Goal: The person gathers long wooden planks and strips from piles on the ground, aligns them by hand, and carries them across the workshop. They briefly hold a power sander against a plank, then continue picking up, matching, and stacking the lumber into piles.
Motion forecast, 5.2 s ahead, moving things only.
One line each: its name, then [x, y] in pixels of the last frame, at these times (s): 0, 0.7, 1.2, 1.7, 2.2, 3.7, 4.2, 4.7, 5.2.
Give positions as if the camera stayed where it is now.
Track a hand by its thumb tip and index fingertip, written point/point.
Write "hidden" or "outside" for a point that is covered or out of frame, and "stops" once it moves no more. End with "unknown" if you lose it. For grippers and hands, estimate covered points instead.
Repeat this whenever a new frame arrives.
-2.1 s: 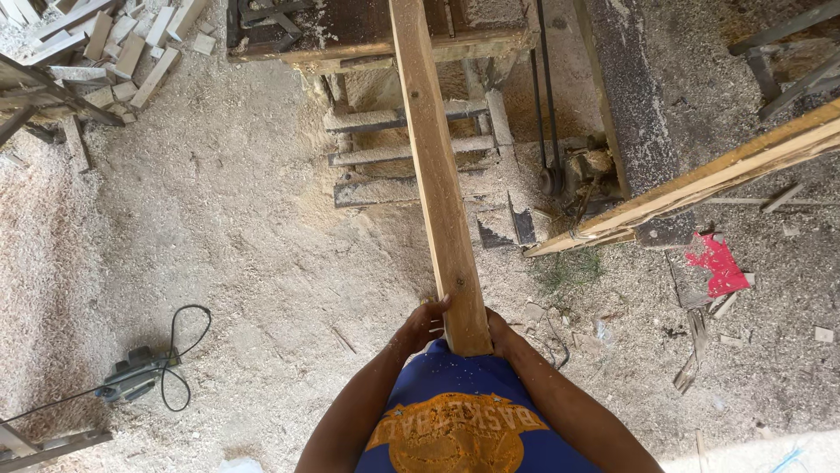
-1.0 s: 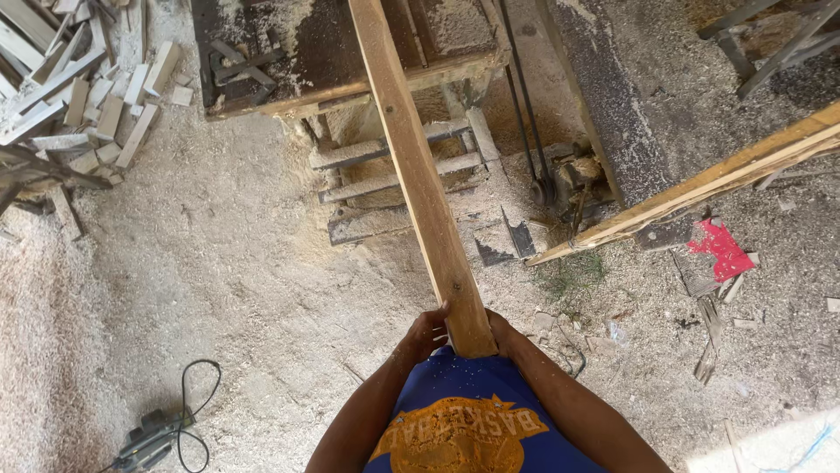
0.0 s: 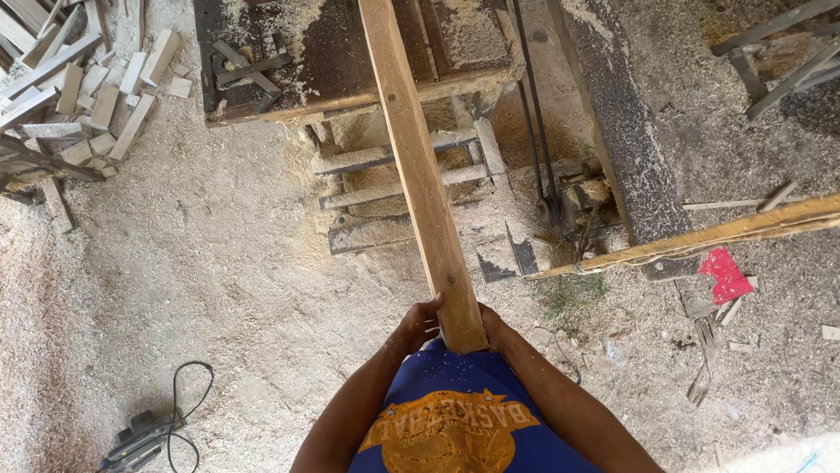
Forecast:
thick long wooden plank: [417, 164] [413, 156] [412, 151] [411, 144] [425, 153] outside outside outside outside
left hand: [441, 288]/[452, 309] [434, 266]/[447, 290] [432, 255]/[443, 279] [429, 243]/[440, 267] [426, 237]/[427, 253] outside outside outside outside
right hand: [460, 292]/[435, 305] [456, 272]/[432, 286] [453, 260]/[429, 275] [451, 248]/[427, 261] [456, 240]/[440, 260] outside outside outside outside

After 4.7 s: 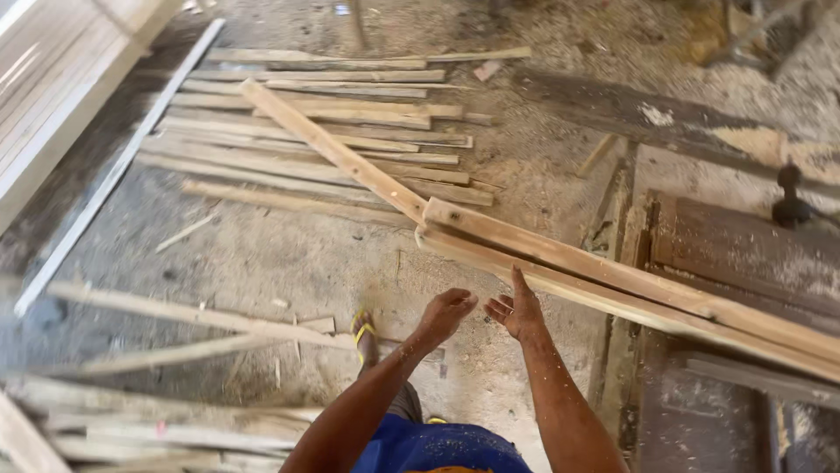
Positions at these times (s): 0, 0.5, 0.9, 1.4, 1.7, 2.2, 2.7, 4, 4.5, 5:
thick long wooden plank: [643, 285] [691, 322] [674, 338] [634, 324] [649, 329] [624, 323] [624, 321] [601, 308] [592, 303] [583, 299]
thin long wooden plank: [630, 307] [678, 347] [659, 359] [620, 349] [644, 355] [619, 351] [617, 349] [597, 341] [588, 336] [580, 332]
left hand: [471, 301]/[469, 300] [487, 251]/[494, 233] [490, 261]/[498, 255] [485, 258]/[488, 272] [487, 257]/[496, 270] [478, 255]/[482, 271] [469, 251]/[475, 265] [445, 237]/[458, 254] [434, 231]/[446, 247] [422, 224]/[437, 241]
right hand: [516, 267]/[516, 283] [501, 248]/[501, 271] [503, 265]/[511, 282] [517, 268]/[513, 289] [516, 265]/[517, 288] [505, 267]/[507, 295] [496, 263]/[495, 297] [473, 252]/[475, 284] [460, 246]/[463, 280] [447, 241]/[453, 272]

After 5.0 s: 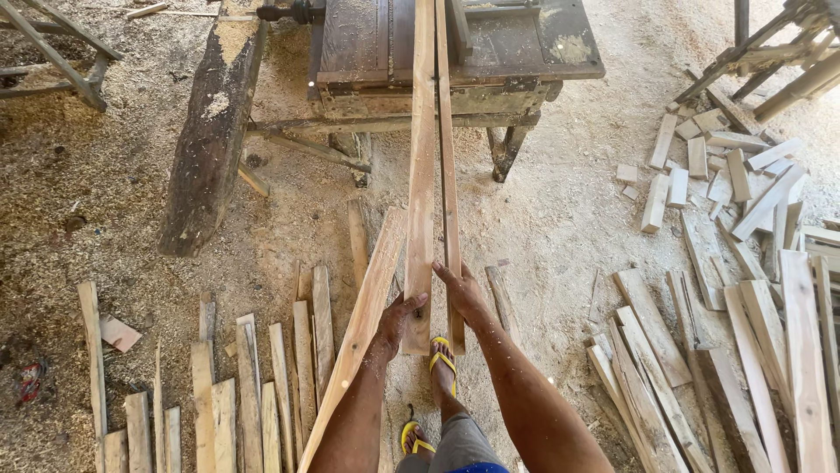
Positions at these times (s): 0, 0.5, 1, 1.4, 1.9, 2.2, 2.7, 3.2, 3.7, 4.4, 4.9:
thick long wooden plank: [423, 145] [422, 152] [424, 162] [424, 175] [426, 184] [426, 189] [427, 204] [426, 227] [422, 247] [421, 251] [420, 261]
thin long wooden plank: [448, 145] [448, 151] [450, 161] [451, 173] [454, 182] [455, 188] [455, 204] [457, 227] [458, 248] [456, 251] [457, 261]
left hand: [427, 293]/[423, 284] [429, 307]/[424, 296] [427, 326]/[425, 312] [428, 341]/[425, 326] [428, 358]/[428, 342] [428, 374]/[431, 357] [426, 398]/[426, 377] [424, 424]/[426, 399] [419, 432]/[421, 410] [420, 453]/[421, 428] outside/[418, 444]
right hand: [433, 261]/[449, 257] [435, 282]/[449, 268] [438, 299]/[446, 286] [440, 317]/[457, 295] [443, 332]/[455, 315] [445, 346]/[455, 326] [444, 369]/[459, 340] [444, 392]/[455, 361] [442, 405]/[457, 370] [443, 423]/[460, 389] [444, 441]/[459, 402]

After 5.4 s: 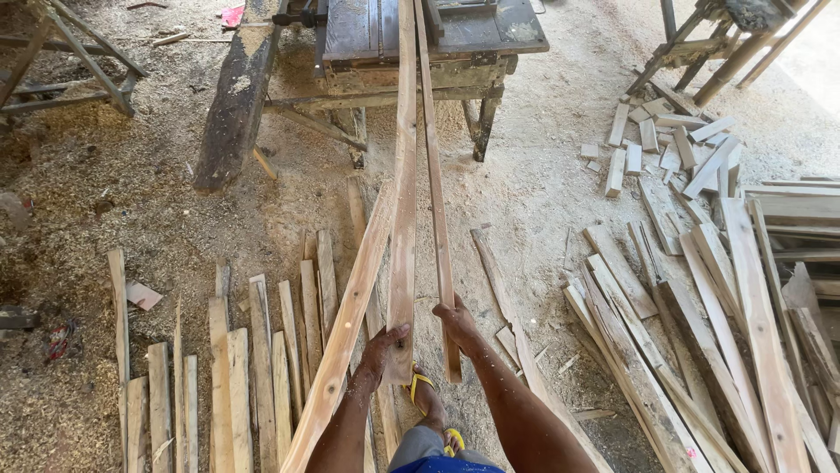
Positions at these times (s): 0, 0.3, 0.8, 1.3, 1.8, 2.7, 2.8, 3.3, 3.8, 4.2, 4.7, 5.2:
thick long wooden plank: [406, 158] [405, 163] [405, 172] [404, 185] [404, 197] [404, 229] [404, 227] [404, 260] [406, 281] [408, 296] [410, 329] [415, 362]
thin long wooden plank: [433, 158] [433, 162] [433, 170] [435, 183] [435, 195] [439, 226] [439, 224] [443, 254] [444, 276] [446, 289] [452, 321] [460, 367]
left hand: [409, 325]/[409, 320] [408, 334]/[411, 327] [406, 352]/[412, 345] [408, 370]/[411, 360] [407, 386]/[411, 375] [410, 428]/[414, 409] [410, 432]/[413, 411] [412, 456]/[416, 432] [415, 470]/[419, 444] outside/[419, 463] outside outside
right hand: [430, 303]/[442, 289] [430, 311]/[438, 299] [432, 329]/[448, 309] [433, 346]/[448, 326] [434, 362]/[445, 340] [440, 404]/[452, 367] [440, 407]/[453, 368] [439, 429]/[455, 388] [442, 445]/[453, 403] [444, 464]/[460, 418] outside/[458, 443] outside

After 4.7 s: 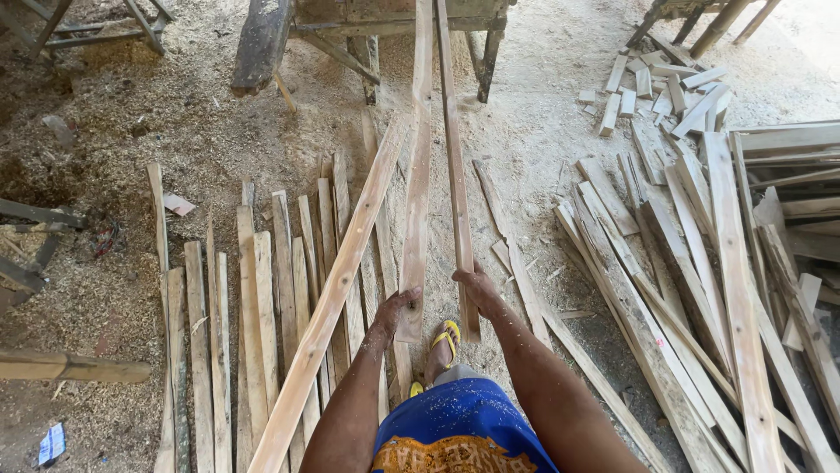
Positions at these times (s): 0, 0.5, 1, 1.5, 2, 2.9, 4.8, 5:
thick long wooden plank: [420, 138] [420, 158] [424, 178] [439, 196] [439, 213] [398, 236] [377, 41] [377, 41]
thin long wooden plank: [453, 138] [458, 172] [466, 188] [510, 212] [518, 235] [478, 278] hidden [498, 169]
left hand: [426, 283]/[426, 280] [423, 308]/[426, 311] [433, 330]/[439, 328] [464, 366]/[466, 359] [454, 396]/[466, 389] [344, 410]/[379, 403] [379, 163]/[381, 150] [471, 209]/[498, 229]
right hand: [446, 269]/[455, 251] [446, 294]/[457, 270] [466, 331]/[477, 301] [551, 399]/[556, 360] [549, 416]/[564, 357] [496, 464]/[532, 387] unknown

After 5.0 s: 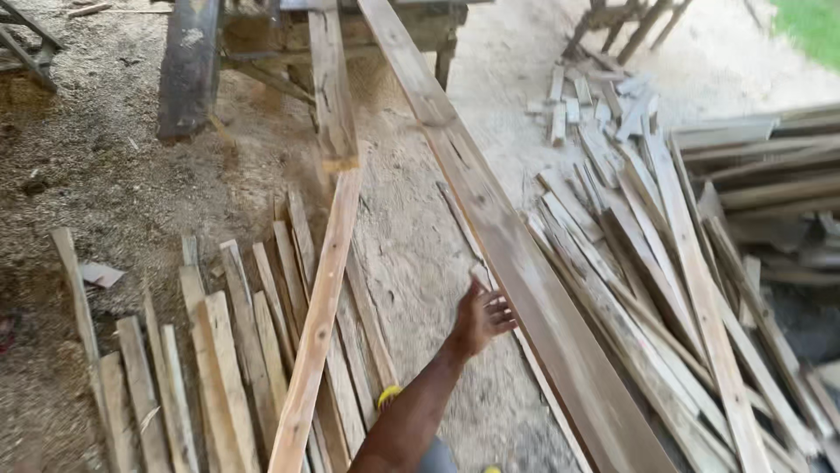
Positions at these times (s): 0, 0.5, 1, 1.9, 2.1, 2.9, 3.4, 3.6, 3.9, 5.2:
thin long wooden plank: [492, 217] [562, 324] [506, 222] [568, 153] [569, 112] [589, 14] outside outside outside outside
left hand: [477, 270]/[503, 284] [580, 323]/[579, 323] [539, 298]/[546, 307] [566, 133]/[567, 139] [577, 99]/[577, 106] [588, 12]/[588, 21] outside outside outside outside
right hand: [581, 438]/[648, 402] [577, 352]/[623, 297] [540, 308]/[559, 268] [627, 254]/[643, 223] [636, 206]/[652, 186] [610, 84]/[647, 72] [622, 26]/[655, 18] outside outside outside

